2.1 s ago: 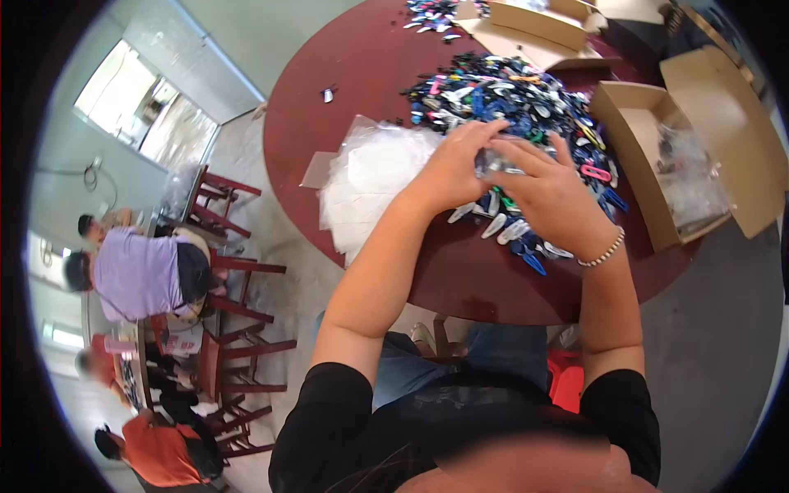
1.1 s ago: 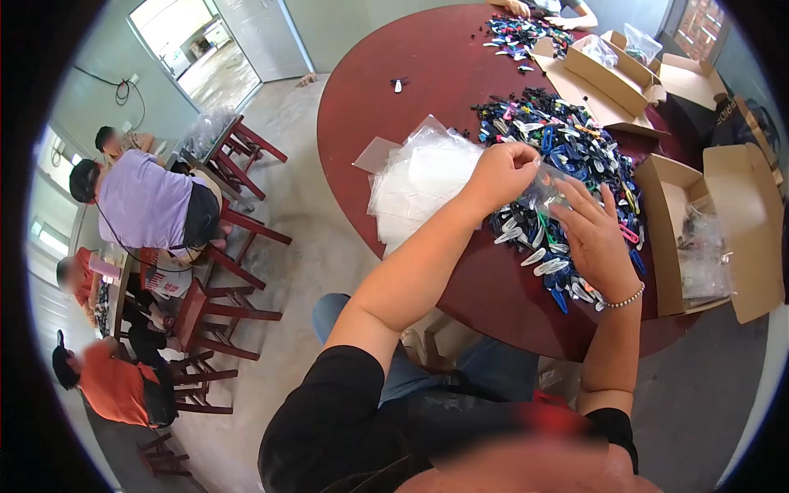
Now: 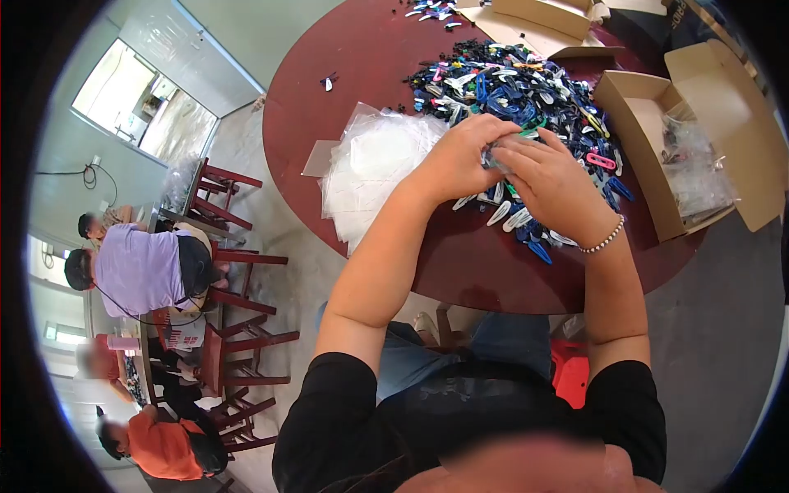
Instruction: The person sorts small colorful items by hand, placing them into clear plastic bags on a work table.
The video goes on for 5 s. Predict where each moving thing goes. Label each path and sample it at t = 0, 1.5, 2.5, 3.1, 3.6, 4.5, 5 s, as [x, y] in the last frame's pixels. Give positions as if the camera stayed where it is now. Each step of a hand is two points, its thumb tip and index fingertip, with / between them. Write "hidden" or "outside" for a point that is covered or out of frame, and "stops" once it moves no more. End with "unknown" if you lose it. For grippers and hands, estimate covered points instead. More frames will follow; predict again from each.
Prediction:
small clear plastic bag: [498, 155] [500, 141] [501, 144] [505, 139] [504, 139] [494, 126] [493, 126]
left hand: [503, 168]/[519, 130] [499, 157]/[499, 130] [501, 158]/[501, 132] [500, 154]/[499, 121] [502, 157]/[503, 120] [498, 139]/[492, 115] [498, 139]/[491, 117]
right hand: [514, 173]/[502, 158] [591, 140]/[589, 131] [584, 145]/[583, 130] [549, 131]/[545, 112] [553, 126]/[547, 111] [563, 148]/[562, 135] [563, 144]/[565, 137]

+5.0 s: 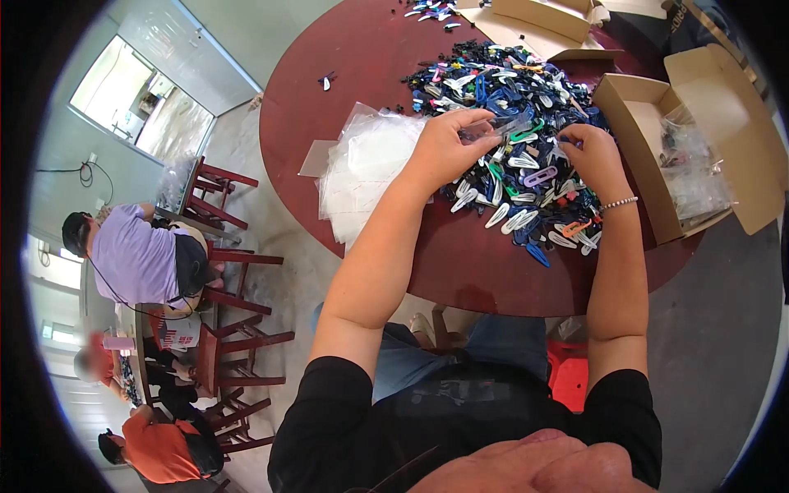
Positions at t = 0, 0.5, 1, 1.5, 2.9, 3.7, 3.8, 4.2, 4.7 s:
small clear plastic bag: [493, 128] [495, 131] [499, 140] [462, 107] [680, 151] hidden hidden hidden hidden
left hand: [497, 141]/[491, 118] [497, 143]/[491, 118] [498, 156]/[497, 121] [458, 103]/[492, 97] [504, 147]/[514, 138] [412, 82]/[420, 84] [391, 82]/[398, 83] [394, 86]/[400, 87] [443, 94]/[450, 100]
right hand: [563, 147]/[564, 139] [552, 150]/[557, 144] [534, 144]/[533, 128] [549, 125]/[543, 107] [694, 146]/[698, 150] [605, 128]/[602, 108] [515, 162]/[502, 143] [447, 149]/[442, 143] [460, 140]/[457, 138]

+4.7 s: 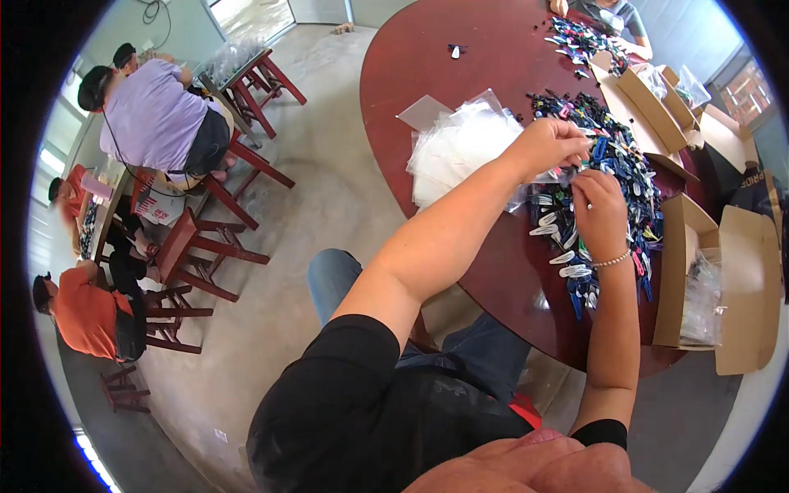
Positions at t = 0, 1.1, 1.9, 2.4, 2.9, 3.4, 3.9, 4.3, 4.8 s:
small clear plastic bag: [555, 176] [615, 192] [614, 201] [600, 208] [596, 209] [603, 211] stops
left hand: [587, 141]/[586, 147] [606, 202]/[604, 202] [602, 206]/[602, 203] [594, 217]/[606, 213] [588, 222]/[616, 200] [589, 225]/[605, 200] [594, 219]/[604, 191] stops
right hand: [579, 185]/[578, 181] [625, 207]/[635, 193] [625, 210]/[628, 204] [615, 223]/[614, 215] [598, 241]/[597, 222] [669, 223]/[666, 216] [634, 250]/[640, 234] [644, 238]/[646, 228] [638, 241]/[639, 238]

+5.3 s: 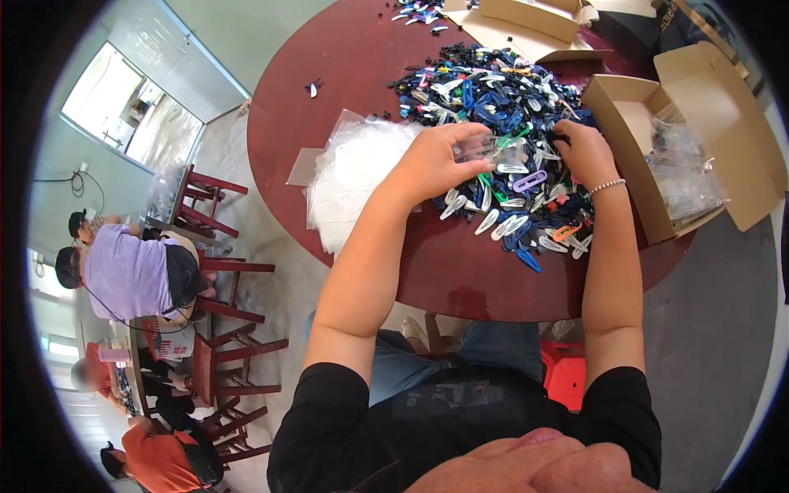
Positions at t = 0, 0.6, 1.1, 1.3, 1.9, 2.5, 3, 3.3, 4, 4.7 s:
small clear plastic bag: [493, 152] [491, 148] [491, 148] [491, 148] [487, 142] [490, 144] [488, 144] [487, 146] [482, 131] [483, 137]
tiny black hair clip: hidden [561, 107] [515, 133] [508, 124] hidden hidden hidden hidden hidden hidden
left hand: [488, 170]/[485, 135] [486, 168]/[482, 134] [487, 167]/[486, 134] [488, 169]/[488, 133] [484, 162]/[478, 125] [483, 164]/[481, 128] [486, 165]/[482, 129] [490, 171]/[489, 135] [482, 151]/[477, 120] [480, 156]/[476, 122]
right hand: [560, 142]/[560, 135] [573, 109]/[564, 96] [528, 142]/[520, 127] [530, 137]/[519, 122] [579, 142]/[582, 137] [554, 137]/[558, 130] [533, 134]/[530, 123] [518, 143]/[509, 133] [552, 141]/[549, 129] [550, 133]/[550, 124]

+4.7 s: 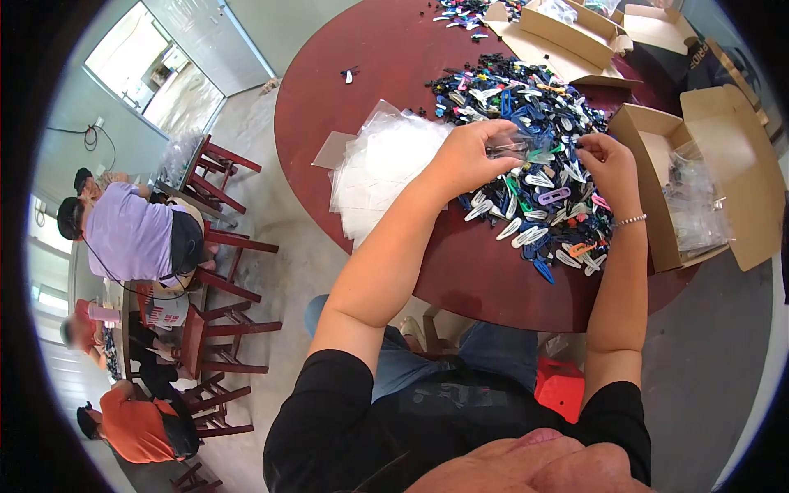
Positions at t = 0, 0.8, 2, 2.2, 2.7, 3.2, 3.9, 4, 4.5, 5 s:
small clear plastic bag: [518, 147] [527, 147] [689, 179] hidden hidden hidden hidden hidden hidden hidden
small clear plastic bag: hidden hidden hidden hidden [438, 170] [456, 160] [488, 165] [495, 157] [482, 163] [491, 178]
left hand: [513, 165]/[513, 132] [528, 176]/[523, 125] [521, 170]/[520, 142] [511, 146]/[506, 129] [437, 91]/[444, 92] [454, 100]/[458, 107] [497, 144]/[495, 136] [490, 140]/[490, 132] [472, 110]/[473, 117] [511, 141]/[504, 142]
right hand: [579, 153]/[581, 144] [557, 146]/[554, 137] [710, 174]/[714, 171] [685, 133]/[687, 128] [457, 161]/[446, 150] [487, 165]/[492, 163] [535, 158]/[535, 157] [536, 155]/[535, 153] [546, 164]/[527, 149] [521, 168]/[522, 148]

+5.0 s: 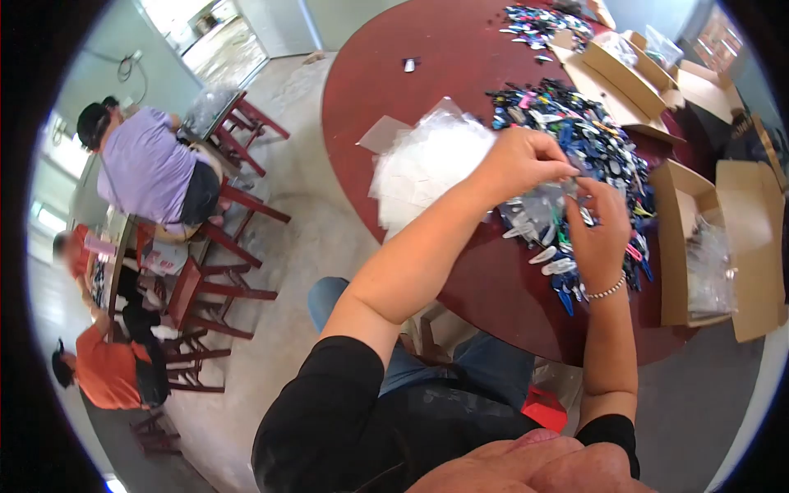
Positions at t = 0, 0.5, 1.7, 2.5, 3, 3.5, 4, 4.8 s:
small clear plastic bag: [545, 203] [542, 209] [577, 205] [581, 214] [581, 210] [583, 212] [574, 195] [584, 199]
left hand: [571, 173]/[564, 172] [573, 187]/[568, 183] [556, 206]/[561, 194] [564, 234]/[594, 208] [556, 229]/[585, 205] [559, 230]/[583, 209] [563, 213]/[576, 194] [564, 216]/[574, 197]
right hand: [575, 201]/[581, 183] [573, 200]/[580, 194] [579, 212]/[572, 198] [566, 227]/[561, 213] [559, 231]/[560, 205] [556, 238]/[560, 215] [617, 460]/[659, 472] [561, 458]/[600, 492]

